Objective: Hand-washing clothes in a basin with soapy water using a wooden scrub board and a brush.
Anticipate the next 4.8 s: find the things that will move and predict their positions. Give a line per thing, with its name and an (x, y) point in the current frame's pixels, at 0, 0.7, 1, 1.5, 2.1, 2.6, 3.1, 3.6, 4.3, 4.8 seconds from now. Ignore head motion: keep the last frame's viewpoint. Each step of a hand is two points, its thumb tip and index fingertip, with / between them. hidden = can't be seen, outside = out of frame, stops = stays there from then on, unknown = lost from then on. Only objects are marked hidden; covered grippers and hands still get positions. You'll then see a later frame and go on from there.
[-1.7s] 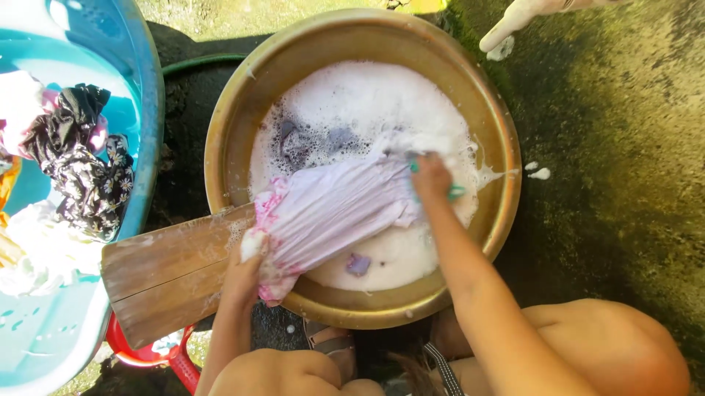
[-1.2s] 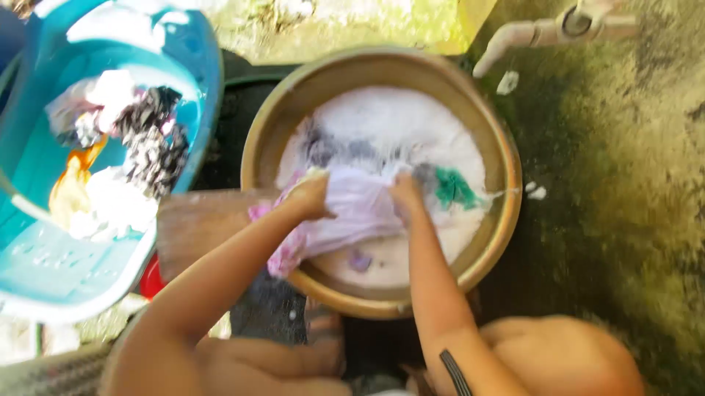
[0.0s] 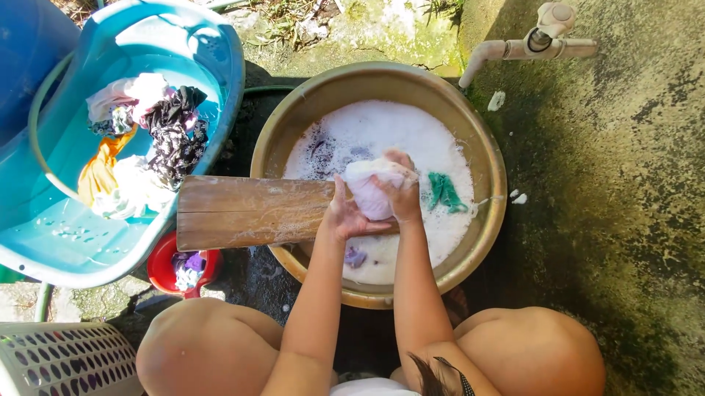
white and pink garment: (372, 187) (375, 164) (389, 152) (369, 217) (277, 146) (134, 155) stops
purple cartoon-print garment: (355, 256) (355, 256) (355, 256) (355, 256) (355, 256) (355, 256) (355, 256) (370, 226) (393, 177) (393, 173)
wooden scrub board: (270, 211) (270, 211) (270, 211) (270, 211) (270, 211) (270, 211) (280, 194) (290, 173) stops
left hand: (337, 177)/(382, 186) (379, 153)/(369, 139) (404, 168)/(414, 140) (378, 264)/(382, 256) (294, 183)/(296, 173) (192, 204)/(188, 205) (260, 158)/(258, 160) (370, 274)/(388, 267) (380, 160)/(392, 152) (383, 164)/(393, 164)
right hand: (373, 177)/(386, 156) (407, 152)/(386, 145) (375, 150)/(369, 148) (361, 216)/(361, 217) (316, 118)/(310, 134) (308, 179)/(305, 188) (388, 194)/(396, 190) (432, 204)/(440, 168) (415, 218)/(421, 179) (379, 179)/(380, 165)

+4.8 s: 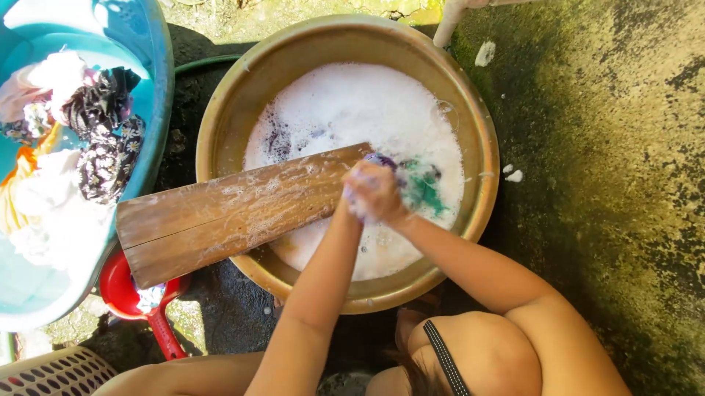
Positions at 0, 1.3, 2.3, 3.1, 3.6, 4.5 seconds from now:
purple cartoon-print garment: (372, 176) (372, 188) (400, 188) (360, 185) (368, 188) (391, 163)
left hand: (360, 163)/(370, 161) (357, 168)/(362, 166) (372, 172)/(367, 166) (373, 177)/(368, 156) (371, 181)/(369, 174) (319, 182)/(316, 178)
right hand: (357, 185)/(356, 170) (379, 180)/(382, 169) (395, 155)/(392, 158) (394, 183)/(392, 176) (376, 176)/(366, 176) (430, 146)/(425, 143)

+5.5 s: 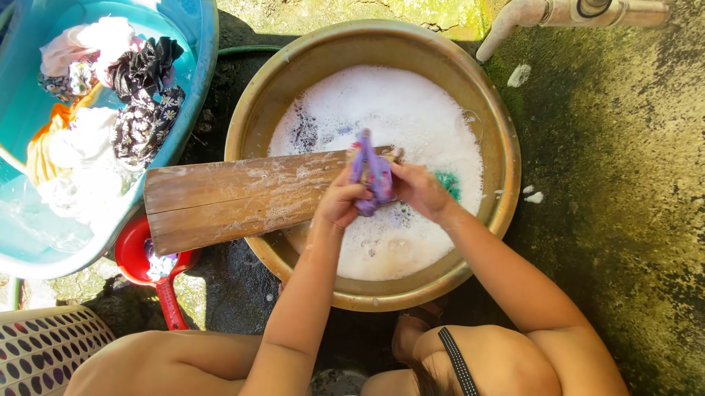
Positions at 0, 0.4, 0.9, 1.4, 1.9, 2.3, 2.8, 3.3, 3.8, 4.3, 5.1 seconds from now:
purple cartoon-print garment: (372, 176) (373, 175) (401, 173) (331, 142) (308, 174) (325, 169) (309, 169) (297, 175) (307, 176) (314, 179) (380, 96)
green scrubbing net: (446, 185) (446, 185) (446, 185) (446, 185) (422, 177) (260, 171) (287, 161) (324, 161) (368, 153) (384, 158) (481, 140)
left hand: (369, 192)/(364, 144) (339, 161)/(345, 148) (377, 131)/(383, 143) (281, 129)/(267, 128) (230, 181)/(231, 176) (238, 209)/(238, 205) (231, 211)/(237, 212) (224, 185)/(233, 192) (237, 212)/(242, 214) (239, 220)/(246, 224) (289, 70)/(299, 73)
right hand: (398, 169)/(382, 173) (426, 183)/(423, 178) (451, 120)/(450, 136) (392, 187)/(399, 190) (429, 164)/(448, 164) (280, 190)/(288, 169) (304, 178)/(311, 170) (320, 167)/(328, 160) (358, 154)/(368, 149) (379, 147)/(390, 147) (472, 114)/(462, 114)

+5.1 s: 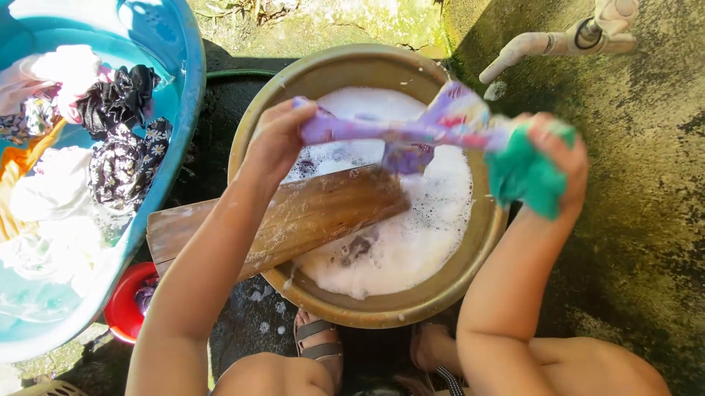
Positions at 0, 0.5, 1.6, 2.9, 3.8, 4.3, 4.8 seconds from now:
purple cartoon-print garment: (408, 132) (341, 198) (335, 197) (330, 201) (325, 200) (323, 199) (306, 214)
green scrubbing net: (527, 171) (387, 199) (309, 222) (283, 223) (292, 227) (288, 200) (347, 187)
left hand: (309, 113)/(317, 114) (280, 226)/(279, 226) (245, 220)/(249, 228) (266, 245)/(267, 246) (270, 245)/(271, 261) (273, 258)/(273, 264) (260, 251)/(255, 250)
right hand: (501, 143)/(489, 143) (377, 192)/(380, 195) (307, 209)/(318, 192) (271, 218)/(270, 205) (281, 236)/(275, 222) (277, 214)/(269, 202) (325, 191)/(323, 180)

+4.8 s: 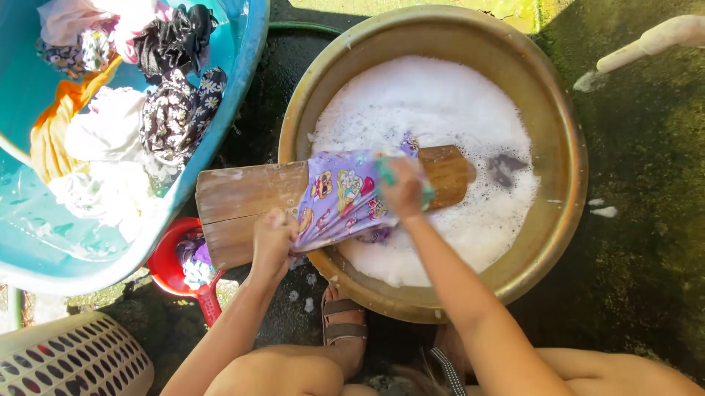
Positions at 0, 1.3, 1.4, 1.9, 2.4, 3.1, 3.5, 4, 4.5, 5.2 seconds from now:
purple cartoon-print garment: (347, 198) (355, 199) (361, 195) (359, 193) (355, 202) (363, 197) (353, 205) (353, 202) (355, 201) (342, 181)
green scrubbing net: (399, 179) (390, 186) (439, 171) (428, 176) (402, 177) (440, 169) (397, 181) (416, 178) (418, 183) (332, 215)
left hand: (294, 229)/(290, 228) (307, 237)/(315, 230) (307, 228)/(319, 223) (323, 226)/(308, 232) (317, 243)/(312, 246) (305, 230)/(305, 224) (302, 234)/(310, 226) (323, 246)/(315, 247) (324, 248)/(318, 245) (293, 185)/(289, 174)
right hand: (374, 178)/(373, 167) (373, 184)/(377, 174) (415, 157)/(421, 155) (411, 167)/(422, 160) (389, 173)/(390, 167) (415, 156)/(419, 155) (382, 180)/(382, 171) (395, 171)/(395, 168) (400, 172)/(412, 167) (319, 210)/(321, 193)

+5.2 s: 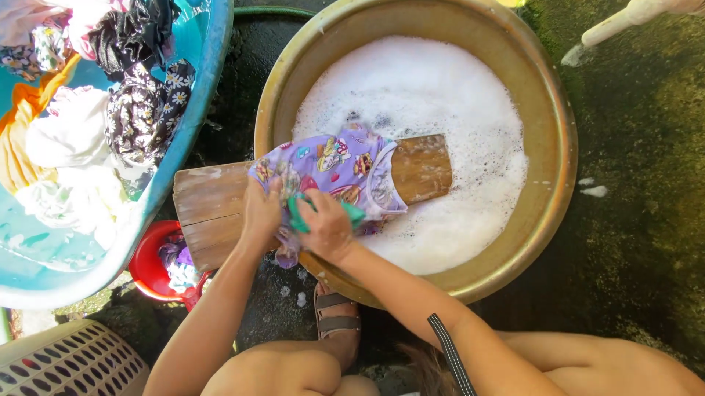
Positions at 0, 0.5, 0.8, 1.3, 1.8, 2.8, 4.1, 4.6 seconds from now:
purple cartoon-print garment: (331, 176) (360, 204) (374, 193) (411, 226) (418, 205) (409, 191) (412, 195) (457, 220)
green scrubbing net: (319, 212) (509, 225) stops
left hand: (279, 182)/(274, 170) (354, 226)/(342, 230) (360, 145)/(377, 158) (426, 214)/(426, 205) (421, 173)/(430, 185) (411, 156)/(414, 158) (441, 194)/(441, 196) (417, 225)/(422, 213)
right hand: (307, 207)/(309, 190) (392, 213)/(383, 158) (405, 191)/(400, 173) (420, 227)/(415, 211) (426, 153)/(434, 154) (411, 162)/(420, 148) (449, 192)/(438, 189) (474, 234)/(461, 216)

